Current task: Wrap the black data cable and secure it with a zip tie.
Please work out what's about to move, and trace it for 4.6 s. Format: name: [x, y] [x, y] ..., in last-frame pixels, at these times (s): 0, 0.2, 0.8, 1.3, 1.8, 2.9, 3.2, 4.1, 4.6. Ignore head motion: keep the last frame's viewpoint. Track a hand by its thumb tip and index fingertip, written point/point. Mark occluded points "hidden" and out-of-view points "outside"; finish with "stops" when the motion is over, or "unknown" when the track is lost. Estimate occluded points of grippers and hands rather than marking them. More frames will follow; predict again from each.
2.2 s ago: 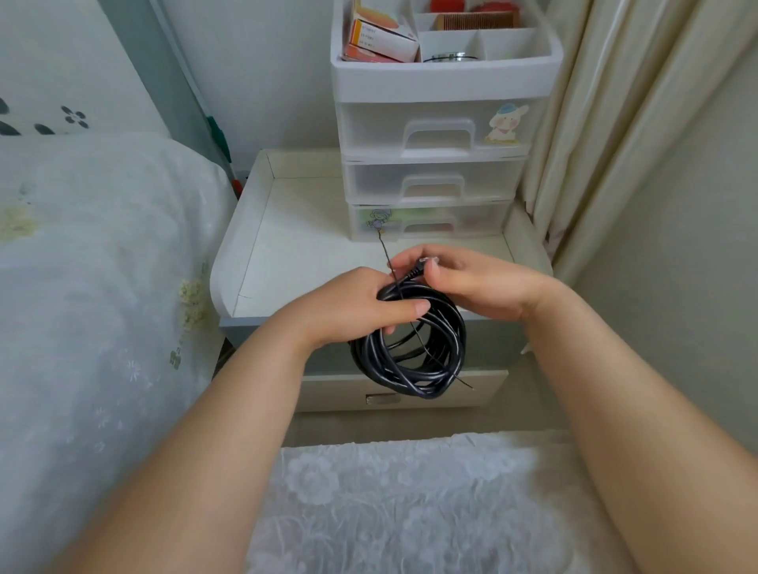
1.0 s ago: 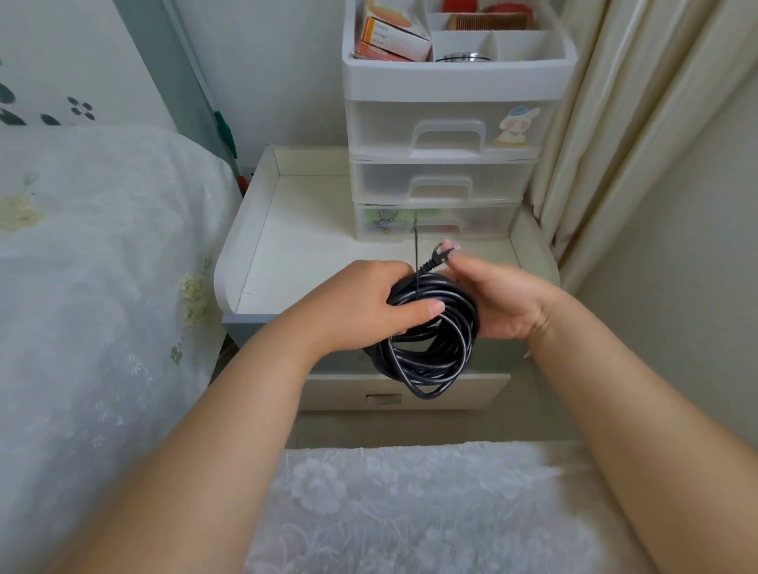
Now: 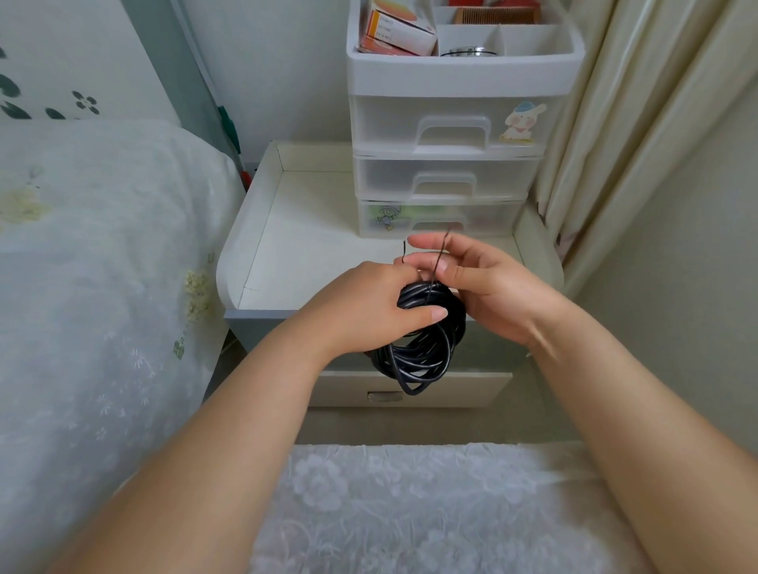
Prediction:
coiled black data cable: [418, 334] [423, 338] [421, 334] [400, 347] [392, 373] [405, 342] [416, 321] [396, 359] [389, 357]
thin black zip tie: [434, 275] [434, 278] [439, 269] [413, 286] [420, 313] [427, 293] [429, 288] [419, 283] [414, 280]
left hand: [443, 306]/[437, 286] [448, 312]/[442, 293] [443, 305]/[411, 272] [433, 320]/[401, 318] [428, 354]/[403, 348] [409, 313]/[402, 309] [401, 305]/[397, 303] [427, 340]/[401, 328] [396, 298]/[396, 296]
right hand: [428, 271]/[411, 248] [434, 276]/[408, 259] [429, 268]/[419, 277] [438, 277]/[410, 254] [428, 331]/[412, 306] [423, 311]/[431, 307] [409, 302]/[418, 313] [429, 296]/[420, 298] [411, 285]/[410, 283]

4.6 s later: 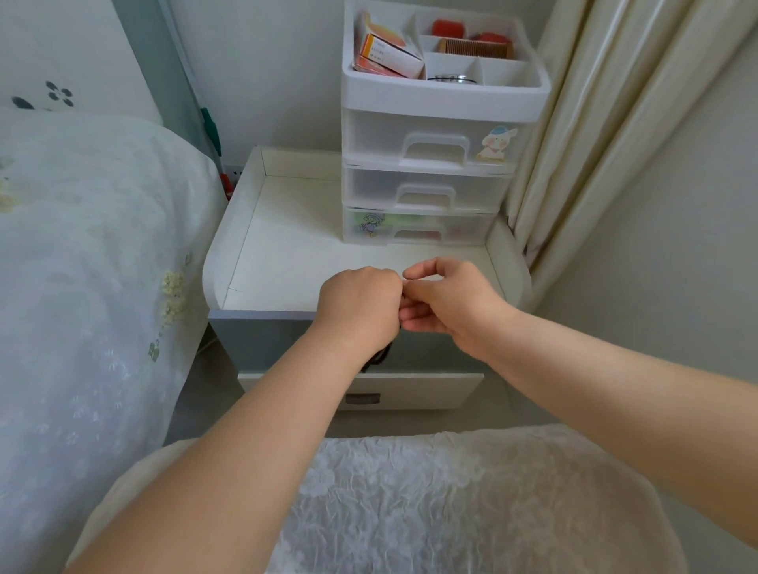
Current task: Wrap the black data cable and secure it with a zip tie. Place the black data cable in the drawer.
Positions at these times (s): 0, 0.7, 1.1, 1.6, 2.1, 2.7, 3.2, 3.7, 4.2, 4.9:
coiled black data cable: [379, 353] [392, 337] [396, 337] [408, 314] [392, 257] [340, 174] [326, 146] [330, 116] [320, 113] [432, 110]
translucent plastic drawer with bunny sticker: [435, 142] [435, 142] [435, 142] [435, 142] [435, 142] [440, 147] [440, 144] [455, 174] stops
left hand: [385, 298]/[386, 296] [420, 312]/[398, 288] [418, 309]/[416, 238] [411, 297]/[395, 299] [384, 252]/[381, 254] [333, 188]/[329, 189] [318, 172]/[324, 164] [322, 152]/[344, 147] [316, 139]/[348, 142] [405, 197]/[383, 135]
right hand: [401, 286]/[401, 284] [409, 277]/[428, 290] [405, 282]/[437, 293] [407, 271]/[402, 248] [456, 146]/[454, 164] [433, 111]/[431, 141] [457, 98]/[468, 127] [404, 150]/[401, 33] [335, 160]/[287, 55] [430, 160]/[442, 107]

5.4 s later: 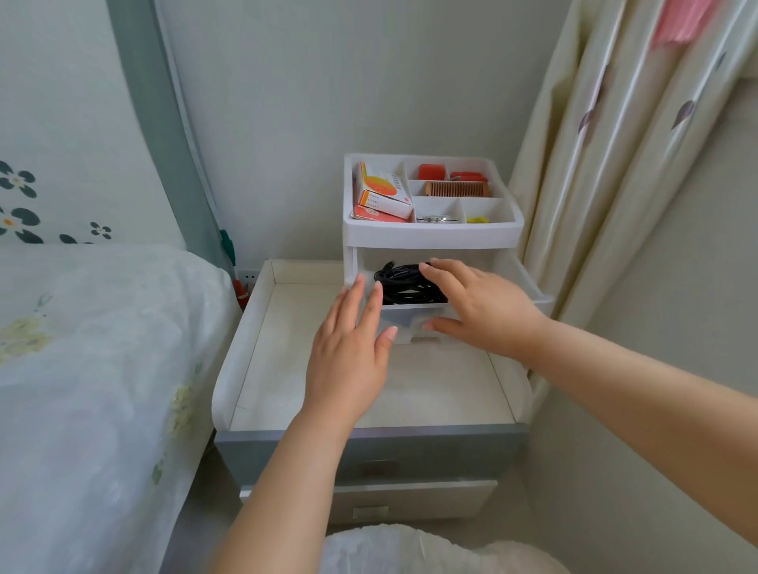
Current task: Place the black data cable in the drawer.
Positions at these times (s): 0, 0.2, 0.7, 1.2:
coiled black data cable: [411, 284] [419, 283] [415, 256] [415, 256]
translucent plastic drawer with bunny sticker: [448, 312] [448, 312] [438, 302] [432, 271]
left hand: [393, 322]/[378, 278] [392, 267]/[381, 232] [394, 236]/[383, 215] [398, 238]/[387, 215]
right hand: [422, 326]/[422, 263] [423, 313]/[421, 264] [422, 294]/[422, 270] [420, 262]/[431, 252]

